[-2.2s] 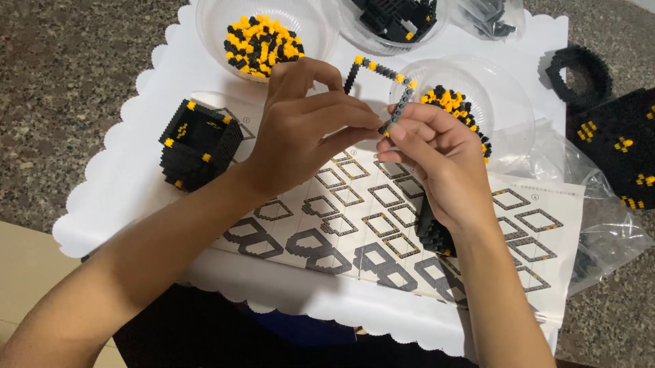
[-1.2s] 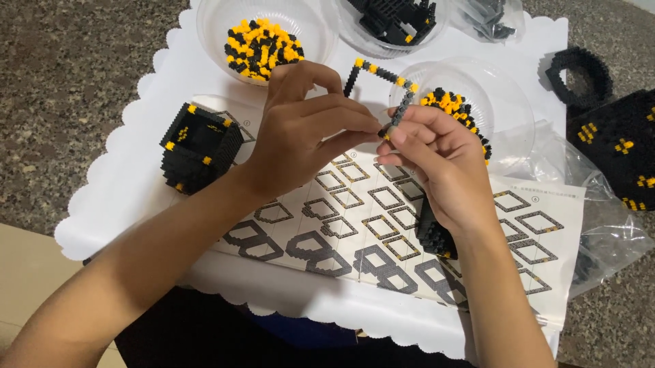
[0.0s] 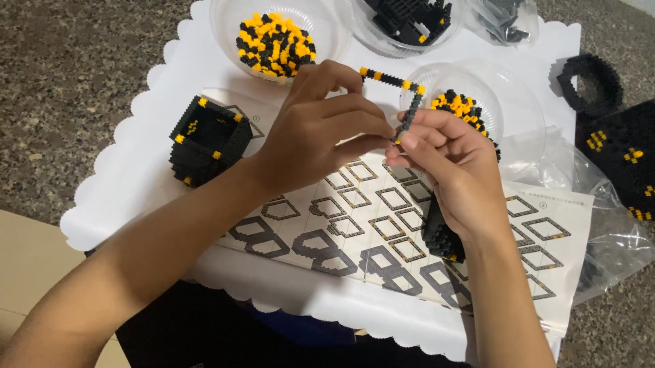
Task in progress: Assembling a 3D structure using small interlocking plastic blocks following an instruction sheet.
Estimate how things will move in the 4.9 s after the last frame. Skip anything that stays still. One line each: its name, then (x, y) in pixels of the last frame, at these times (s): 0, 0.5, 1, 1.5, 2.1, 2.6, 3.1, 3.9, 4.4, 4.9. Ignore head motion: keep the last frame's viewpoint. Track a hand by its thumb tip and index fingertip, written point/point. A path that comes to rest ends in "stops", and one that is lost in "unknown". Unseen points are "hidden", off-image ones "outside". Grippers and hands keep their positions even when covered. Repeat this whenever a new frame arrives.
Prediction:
black and yellow rectangular block frame: (390, 105) (370, 159) (368, 173) (371, 171) (373, 173) (378, 176) stops
small translucent white plastic hammer: hidden hidden hidden (348, 123) (352, 174) (355, 166) (353, 182) (369, 182) (360, 181) (368, 172)
left hand: (395, 140)/(390, 130) (358, 188)/(359, 183) (341, 137)/(330, 123) (320, 139)/(330, 135) (326, 186)/(332, 175) (329, 177)/(328, 181) (328, 188)/(328, 193) (341, 191)/(345, 194) (336, 191)/(335, 195) (342, 187)/(342, 189)
right hand: (407, 140)/(406, 125) (406, 134)/(413, 113) (364, 195)/(362, 145) (366, 190)/(368, 147) (371, 189)/(372, 148) (373, 191)/(376, 151) (373, 190)/(376, 152) (372, 192)/(373, 154) (371, 192)/(371, 156) (367, 195)/(369, 155)

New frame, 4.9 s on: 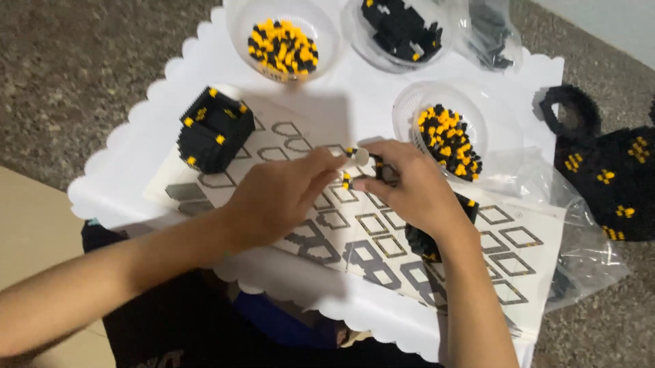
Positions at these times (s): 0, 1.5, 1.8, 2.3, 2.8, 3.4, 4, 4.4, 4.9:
black and yellow rectangular block frame: (363, 170) (367, 156) (393, 121) (400, 110) (397, 110) (396, 108) (397, 110) (403, 95) (418, 114)
left hand: (331, 169)/(332, 174) (378, 127)/(380, 116) (375, 104)/(380, 86) (374, 102)/(377, 86) (374, 106)/(380, 89) (373, 106)/(381, 89) (374, 107)/(381, 91) (372, 93)/(382, 77) (380, 109)/(398, 96)
right hand: (355, 184)/(359, 149) (359, 183)/(376, 103) (395, 145)/(459, 65) (427, 114)/(426, 100) (469, 111)/(473, 101) (441, 158)/(440, 133) (437, 137)/(437, 131) (441, 118)/(437, 116) (402, 136)/(394, 125)

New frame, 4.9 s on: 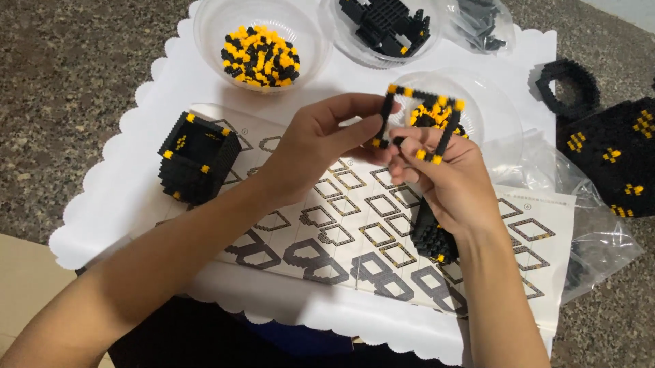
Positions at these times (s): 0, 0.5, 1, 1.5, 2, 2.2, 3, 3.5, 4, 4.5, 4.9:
left hand: (378, 125)/(395, 106) (379, 132)/(393, 109) (382, 136)/(392, 113) (382, 136)/(392, 111) (382, 137)/(391, 112) (383, 137)/(394, 113) (381, 142)/(388, 112) stops
right hand: (402, 146)/(391, 133) (399, 148)/(392, 135) (401, 143)/(413, 122) (399, 144)/(416, 123) (400, 144)/(415, 123) (401, 144)/(418, 124) (403, 146)/(419, 121) (400, 146)/(415, 120) stops

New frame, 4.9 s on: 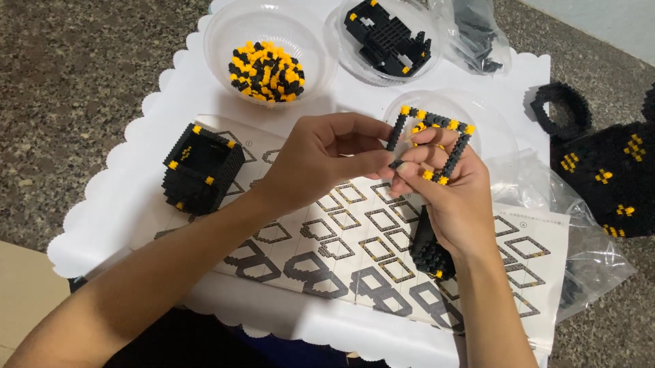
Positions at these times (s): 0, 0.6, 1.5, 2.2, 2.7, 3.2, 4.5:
black and yellow rectangular block frame: (430, 143) (426, 142) (405, 149) (347, 220) (349, 213) (349, 214) (354, 214)
small translucent white plastic hammer: hidden hidden hidden (310, 168) (336, 170) (337, 190) (336, 188)
left hand: (387, 162)/(391, 136) (389, 167)/(393, 133) (366, 165)/(376, 143) (300, 199)/(303, 173) (315, 184)/(330, 167) (309, 200)/(330, 183) (317, 194)/(310, 196)
right hand: (402, 165)/(415, 142) (403, 164)/(418, 140) (385, 182)/(398, 138) (347, 244)/(344, 180) (358, 233)/(351, 186) (358, 234)/(349, 187) (363, 230)/(356, 185)

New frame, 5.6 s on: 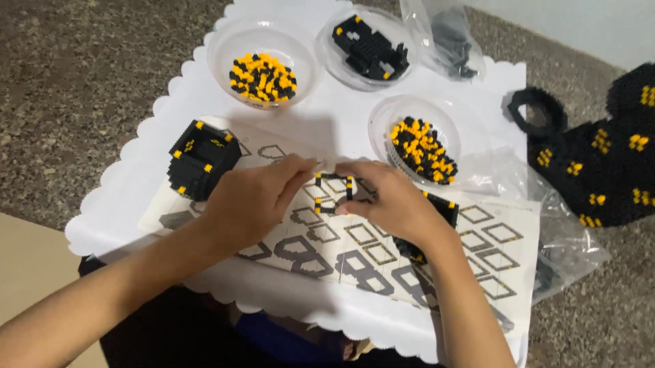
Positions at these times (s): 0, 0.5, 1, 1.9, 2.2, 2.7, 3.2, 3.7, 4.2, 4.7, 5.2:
black and yellow rectangular block frame: (334, 193) (333, 194) (346, 177) (356, 147) (359, 149) (361, 150) (361, 149) (363, 147) (367, 143) (371, 137) (373, 142)
small translucent white plastic hammer: (324, 166) (314, 170) (331, 146) hidden hidden hidden hidden hidden hidden hidden hidden
tiny black block: hidden hidden hidden (339, 162) (344, 165) (346, 166) (345, 165) (347, 164) (349, 159) (352, 153) (354, 159)
left hand: (308, 172)/(306, 171) (300, 173)/(298, 177) (323, 157)/(326, 144) (351, 130)/(355, 123) (353, 134)/(357, 124) (353, 132)/(358, 125) (347, 124)/(357, 124) (344, 120)/(352, 117) (346, 123)/(353, 120) (351, 141)/(356, 136) (315, 144)/(327, 132)
right hand: (345, 206)/(337, 167) (341, 209)/(333, 167) (355, 200)/(342, 139) (393, 141)/(390, 122) (390, 138)/(384, 130) (390, 138)/(385, 130) (390, 138)/(384, 130) (394, 134)/(387, 128) (398, 131)/(391, 126) (398, 133)/(397, 108) (381, 140)/(383, 121)

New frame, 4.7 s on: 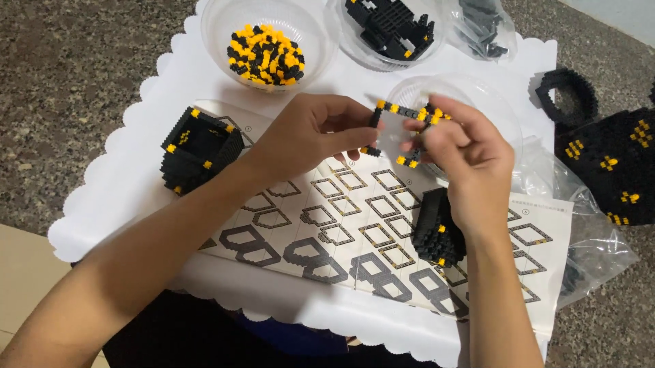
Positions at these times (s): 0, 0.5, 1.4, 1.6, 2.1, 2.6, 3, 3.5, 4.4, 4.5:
black and yellow rectangular block frame: (398, 134) (399, 140) (401, 135) (403, 134) (404, 133) (399, 125) (403, 128) (375, 92) (375, 115) (374, 115)
tiny black block: (374, 151) (375, 158) (379, 155) (380, 154) (381, 155) (384, 152) (385, 156) (373, 173) (354, 202) (354, 202)
left hand: (375, 139)/(379, 132) (329, 138)/(342, 124) (378, 147)/(391, 129) (377, 144)/(390, 133) (374, 143)/(386, 132) (378, 160)/(386, 142) (378, 159)/(394, 135) (349, 115)/(358, 109) (350, 131)/(362, 121) (349, 131)/(362, 120)
right hand: (430, 130)/(430, 100) (410, 138)/(412, 115) (387, 160)/(413, 106) (390, 156)/(401, 132) (391, 160)/(396, 119) (387, 160)/(392, 130) (389, 161)/(401, 119) (378, 179)/(365, 169) (437, 120)/(440, 108) (433, 125)/(436, 112)

